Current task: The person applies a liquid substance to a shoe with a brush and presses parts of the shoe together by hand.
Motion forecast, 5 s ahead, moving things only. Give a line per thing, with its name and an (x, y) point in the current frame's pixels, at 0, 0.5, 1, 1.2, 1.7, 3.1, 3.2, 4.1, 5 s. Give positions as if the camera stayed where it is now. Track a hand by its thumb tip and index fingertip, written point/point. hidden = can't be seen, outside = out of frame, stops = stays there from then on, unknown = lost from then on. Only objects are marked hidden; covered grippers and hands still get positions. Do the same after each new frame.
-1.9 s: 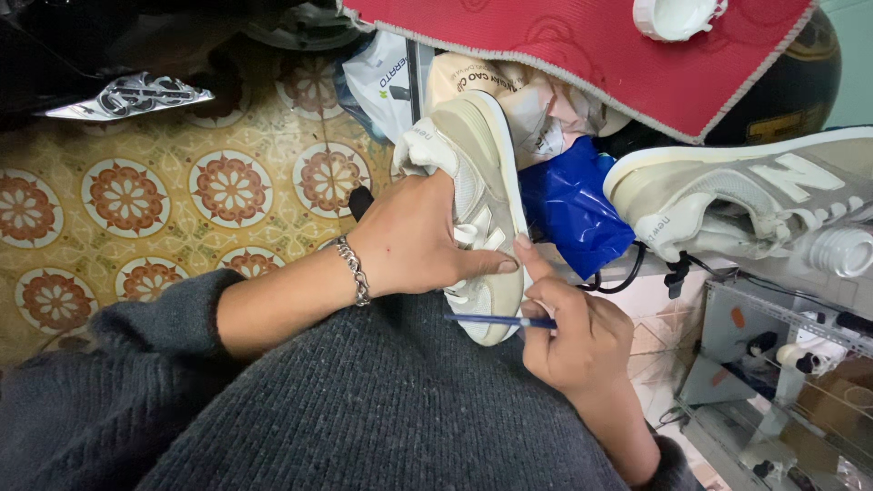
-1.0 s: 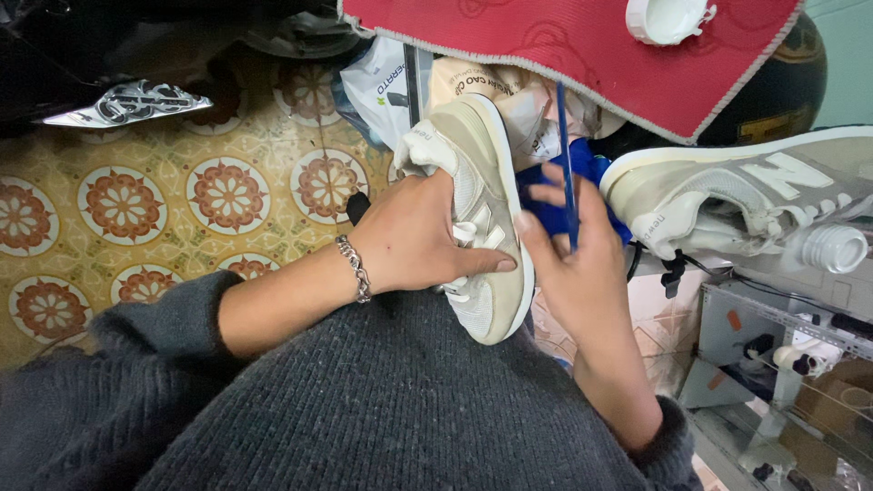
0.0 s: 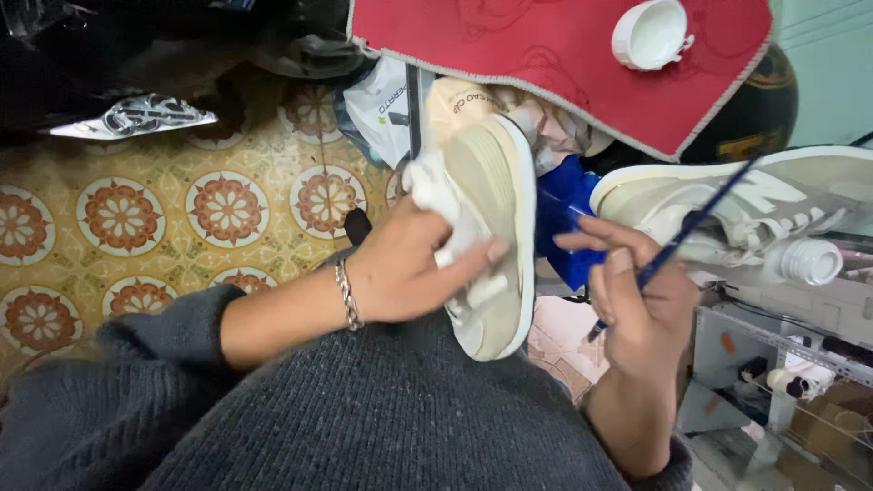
grey and cream sneaker: (488, 235) (542, 280) (534, 304) (514, 296) (547, 312) (475, 166) (471, 165) (482, 131) (498, 129)
blue-handled paintbrush: (671, 248) (670, 224) (717, 244) (694, 266) (748, 326) (756, 320) (799, 279) (799, 136) (782, 167)
left hand: (507, 243)/(475, 257) (527, 396)/(542, 302) (499, 389)/(448, 310) (517, 368)/(437, 248) (543, 381)/(566, 285) (462, 203)/(510, 169) (451, 198)/(502, 169) (436, 158)/(470, 158) (495, 140)/(460, 104)
right hand: (622, 248)/(590, 221) (608, 285)/(596, 201) (597, 344)/(592, 213) (561, 351)/(587, 232) (576, 385)/(617, 262) outside/(841, 281) outside (756, 87)/(794, 102) (818, 193)/(812, 206)

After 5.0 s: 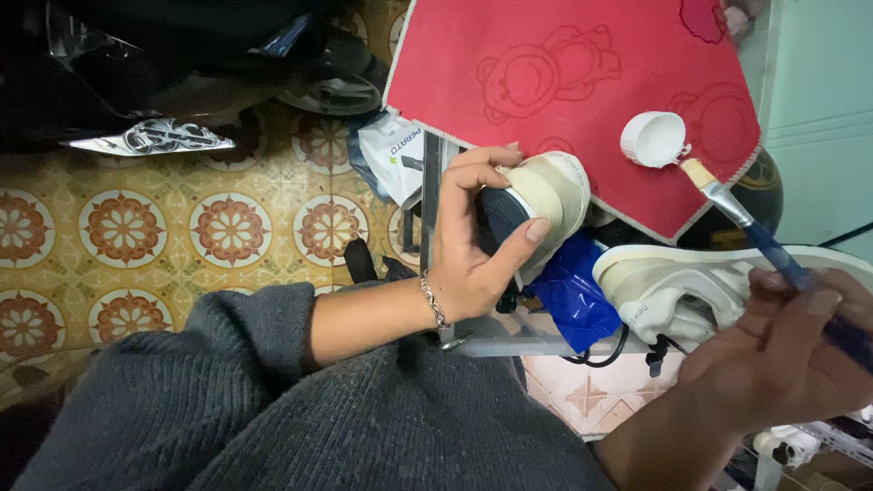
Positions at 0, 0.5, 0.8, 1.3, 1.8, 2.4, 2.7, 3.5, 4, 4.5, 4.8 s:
grey and cream sneaker: (535, 211) (564, 209) (573, 216) (573, 234) (562, 233) (560, 231) (555, 231) (564, 230) stops
blue-handled paintbrush: (784, 262) (766, 339) (819, 386) (743, 366) (717, 349) (727, 301) (728, 286) (803, 249) (816, 247) (759, 317) (731, 320)
left hand: (532, 220)/(502, 186) (565, 209)/(547, 182) (559, 221)/(582, 191) (567, 221)/(580, 212) (562, 221)/(566, 214) (562, 222)/(566, 217) (556, 221)/(561, 212) (558, 221)/(562, 210) (546, 215)/(560, 207) stops
right hand: (817, 290)/(812, 302) (785, 340)/(796, 368) (835, 417)/(862, 420) (744, 347)/(761, 376) (684, 315)/(699, 349) (694, 263)/(720, 295) (677, 242)/(712, 273) (761, 194)/(793, 224) (824, 224)/(832, 243) (734, 278)/(769, 320) (679, 267)/(707, 302)

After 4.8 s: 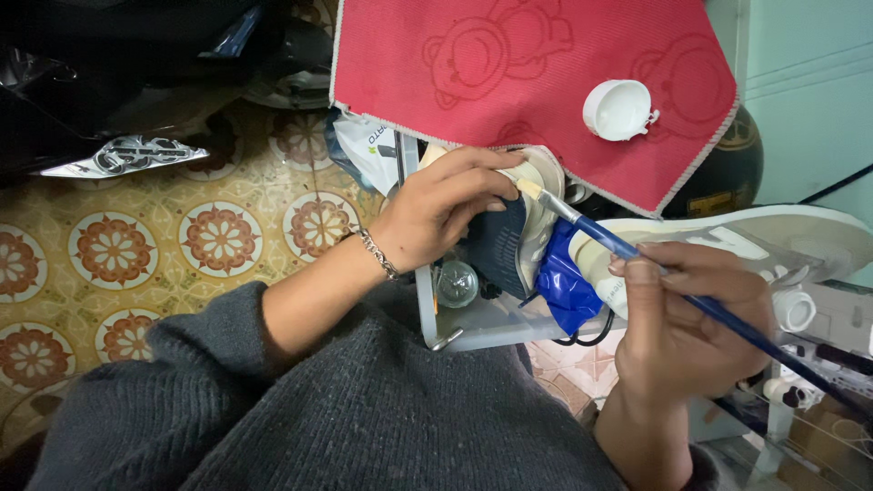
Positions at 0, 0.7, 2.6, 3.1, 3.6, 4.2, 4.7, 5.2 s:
grey and cream sneaker: (521, 218) (519, 218) (523, 228) (531, 243) (531, 252) (541, 327) (582, 311) (508, 284)
blue-handled paintbrush: (696, 297) (703, 294) (647, 345) (600, 324) (666, 354) (779, 410) (682, 330) (603, 273)
left hand: (498, 198)/(511, 194) (499, 204)/(511, 194) (517, 262)/(495, 148) (524, 279)/(505, 164) (528, 291)/(539, 179) (536, 390)/(587, 292) (574, 384)/(603, 305) (515, 322)/(501, 257)
right hand: (640, 245)/(669, 281) (655, 241)/(690, 295) (594, 322)/(592, 332) (583, 322)/(568, 289) (631, 338)/(611, 352) (697, 369)/(669, 386) (582, 342)/(641, 321) (552, 298)/(566, 272)

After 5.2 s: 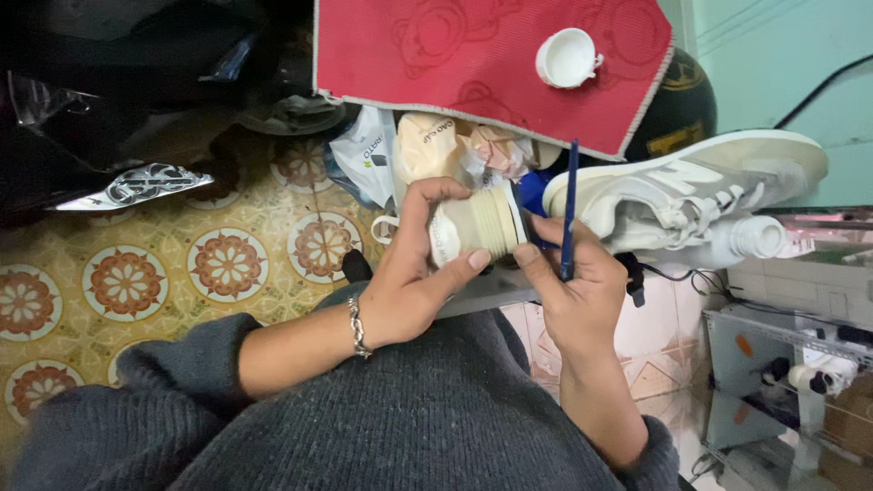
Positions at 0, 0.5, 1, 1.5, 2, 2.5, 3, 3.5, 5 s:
grey and cream sneaker: (477, 229) (474, 208) (471, 207) (439, 217) (454, 254) (463, 263) (475, 262) (478, 264) (469, 263)
blue-handled paintbrush: (569, 215) (553, 190) (534, 205) (569, 215) (529, 234) (525, 242) (732, 293) (746, 134) (731, 118)
left hand: (480, 252)/(464, 197) (476, 232)/(460, 174) (507, 235)/(470, 115) (454, 230)/(391, 133) (452, 288)/(447, 232) (427, 288)/(453, 251) (451, 291)/(466, 253) (452, 284)/(467, 263) (457, 280)/(458, 263)
right hand: (523, 246)/(535, 221) (522, 211)/(522, 197) (512, 225)/(517, 199) (485, 251)/(521, 195) (447, 312)/(501, 203) (450, 321)/(507, 210) (810, 310)/(761, 284) (692, 93)/(703, 91) (721, 86)/(720, 95)

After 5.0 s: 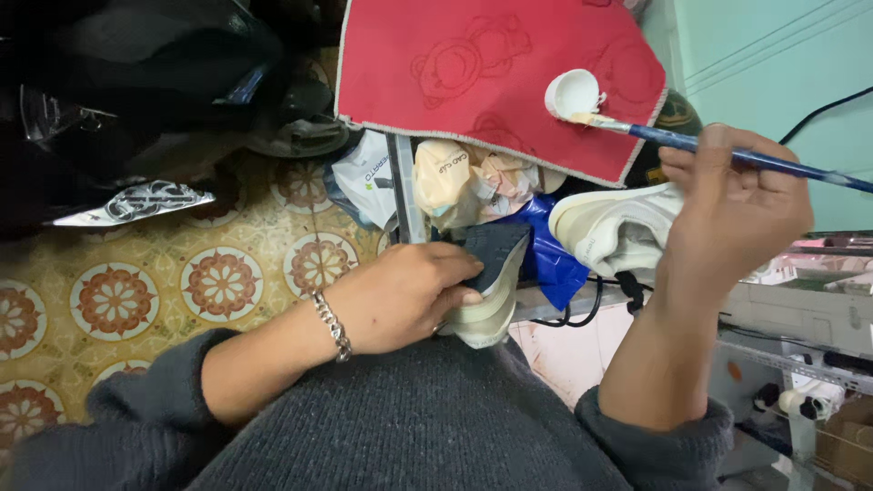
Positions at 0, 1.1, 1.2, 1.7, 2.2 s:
blue-handled paintbrush: (730, 153) (648, 315) (645, 314) (622, 341) (660, 313)
left hand: (479, 295)/(477, 280) (488, 276)/(465, 282) (488, 275)/(465, 280) (485, 274)/(463, 279) (474, 275)/(476, 268)
right hand: (721, 125)/(719, 132) (650, 295)/(646, 306) (644, 294)/(642, 305) (609, 307)/(607, 323) (673, 292)/(663, 320)

